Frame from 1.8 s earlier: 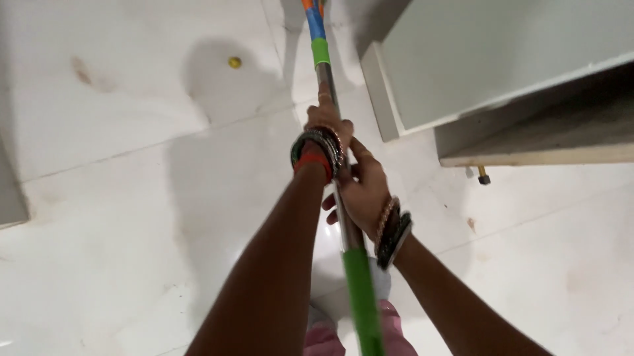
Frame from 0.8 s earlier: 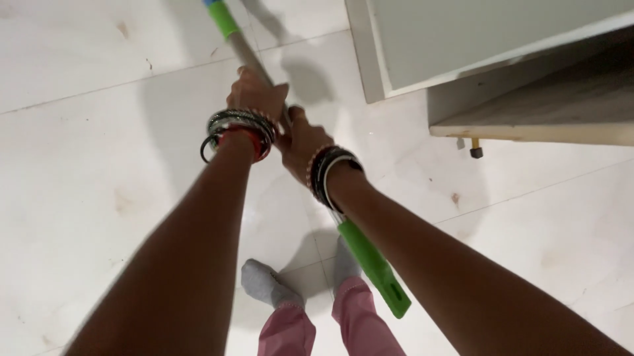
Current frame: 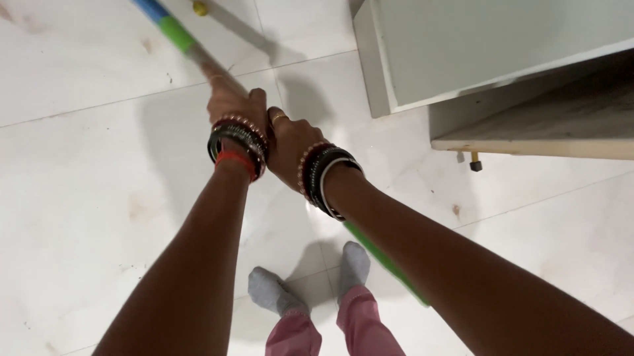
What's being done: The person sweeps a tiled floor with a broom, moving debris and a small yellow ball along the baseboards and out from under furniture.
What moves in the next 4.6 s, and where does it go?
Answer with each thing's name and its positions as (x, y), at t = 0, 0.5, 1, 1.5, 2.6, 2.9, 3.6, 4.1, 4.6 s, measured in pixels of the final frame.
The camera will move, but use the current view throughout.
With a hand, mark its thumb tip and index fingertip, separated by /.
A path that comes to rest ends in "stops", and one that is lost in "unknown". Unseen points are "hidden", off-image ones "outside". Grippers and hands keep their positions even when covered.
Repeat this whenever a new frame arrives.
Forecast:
grass broom with green-grip metal handle: (201, 59) (147, 140) (313, 60) (179, 111) (196, 117) (218, 46) (213, 43) (307, 14) (190, 7)
left hand: (255, 100)/(208, 83) (213, 158)/(160, 150) (334, 105)/(310, 86) (226, 141)/(207, 141) (239, 147)/(211, 142) (275, 108)/(239, 93) (264, 86)/(217, 73) (325, 67)/(305, 41) (240, 47)/(218, 48)
right hand: (263, 144)/(275, 136) (228, 199)/(235, 188) (312, 139)/(321, 126) (223, 186)/(240, 164) (224, 196)/(245, 171) (274, 165)/(277, 126) (271, 132)/(265, 110) (294, 104)/(317, 73) (246, 88)/(251, 55)

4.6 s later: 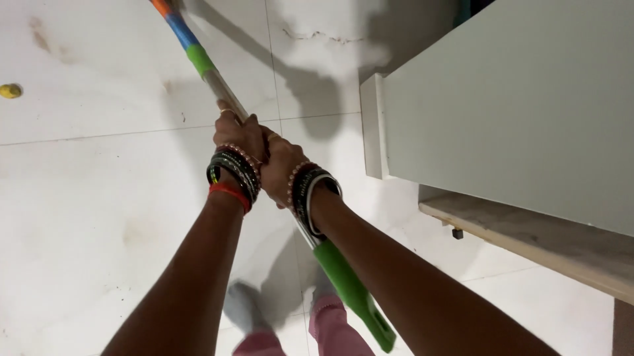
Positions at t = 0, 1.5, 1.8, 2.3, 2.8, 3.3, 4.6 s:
grass broom with green-grip metal handle: (216, 85) (324, 28) (257, 8) outside outside outside outside
left hand: (255, 117)/(236, 112) (319, 75)/(309, 51) (274, 57)/(254, 41) outside (285, 22)/(268, 11) outside outside
right hand: (254, 166)/(264, 131) (283, 88)/(317, 74) (259, 80)/(279, 57) (306, 22)/(335, 1) (266, 41)/(291, 22) (295, 15)/outside outside

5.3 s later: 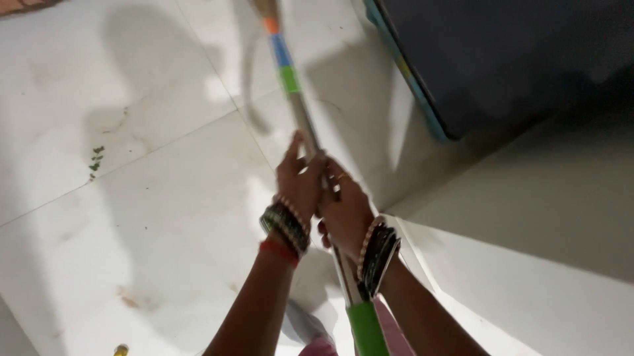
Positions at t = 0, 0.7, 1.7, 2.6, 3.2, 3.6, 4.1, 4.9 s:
grass broom with green-grip metal handle: (299, 108) (303, 54) (298, 8) (119, 185) (136, 148) (22, 233) (67, 130) outside
left hand: (314, 152)/(290, 134) (333, 117)/(308, 110) (323, 102)/(354, 103) (213, 269)/(250, 253) (202, 235)/(234, 231) (160, 290)/(183, 277) (136, 211)/(171, 204) (74, 154)/(100, 135)
right hand: (321, 184)/(320, 159) (341, 129)/(337, 110) (308, 60)/(315, 45) (171, 226)/(171, 191) (178, 180)/(183, 154) (99, 252)/(104, 217) (113, 163)/(117, 161) (32, 126)/(32, 109)

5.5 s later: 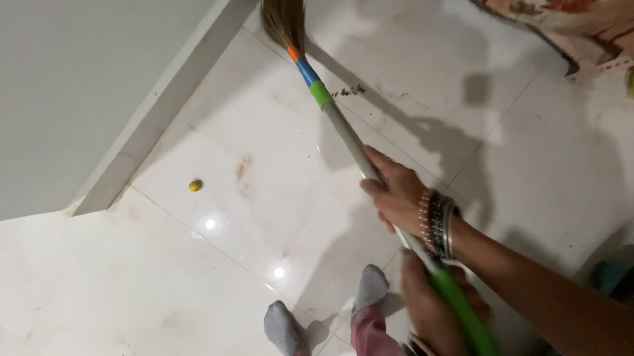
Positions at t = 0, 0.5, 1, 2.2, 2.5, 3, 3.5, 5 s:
grass broom with green-grip metal handle: (335, 118) (310, 10) (207, 119) outside outside hidden outside hidden
left hand: (388, 255)/(427, 264) (346, 162)/(393, 184) (227, 289)/(277, 310) outside unknown
right hand: (363, 183)/(369, 145) (326, 82)/(329, 63) (239, 179)/(257, 152) outside/(12, 302) unknown

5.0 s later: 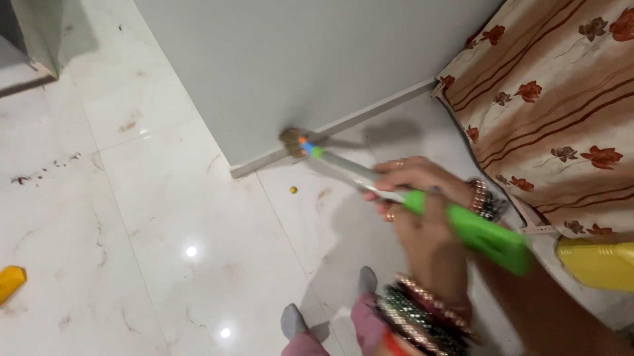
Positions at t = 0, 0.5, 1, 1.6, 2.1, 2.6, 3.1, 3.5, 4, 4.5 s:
grass broom with green-grip metal handle: (332, 160) (314, 152) (348, 162) (343, 169) (378, 167) (297, 205) (416, 153) (374, 163) (419, 161) (362, 189)
left hand: (418, 192)/(420, 187) (361, 183)/(368, 184) (456, 178)/(439, 178) (406, 172)/(403, 168) (466, 176)/(453, 179) (392, 200)/(363, 203) (531, 178)/(485, 181) (453, 175)/(448, 173) (551, 160)/(501, 169) (490, 190)/(452, 191)
right hand: (386, 191)/(375, 177) (333, 177)/(339, 178) (396, 176)/(383, 177) (369, 175)/(362, 174) (411, 177)/(403, 181) (347, 218)/(347, 225) (462, 177)/(455, 173) (393, 176)/(396, 178) (480, 189)/(465, 183) (403, 200)/(383, 182)

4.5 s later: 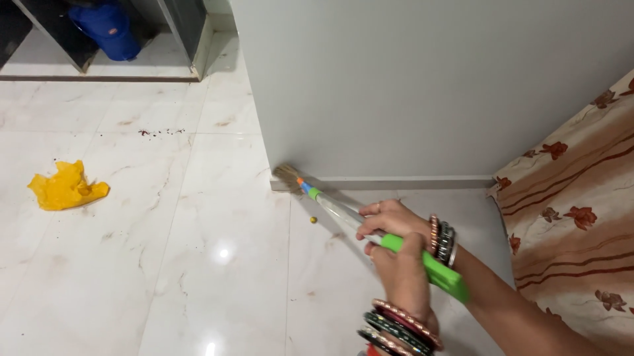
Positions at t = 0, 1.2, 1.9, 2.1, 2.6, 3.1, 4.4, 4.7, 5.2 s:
grass broom with green-grip metal handle: (327, 203) (409, 236) (383, 265) (394, 259) (493, 247) (513, 253) (473, 247) (507, 249) (545, 235)
left hand: (418, 237)/(398, 235) (519, 268)/(493, 265) (452, 307)/(442, 305) (489, 311)/(468, 303) (589, 302)/(559, 283) (562, 273)/(544, 272) (545, 260)/(532, 257) (571, 242)/(546, 249) (557, 230)/(549, 233)
right hand: (360, 230)/(359, 217) (447, 262)/(434, 245) (399, 292)/(399, 292) (426, 296)/(418, 277) (509, 276)/(506, 276) (509, 273)/(505, 274) (498, 259)/(491, 254) (607, 265)/(597, 259) (544, 244)/(541, 247)

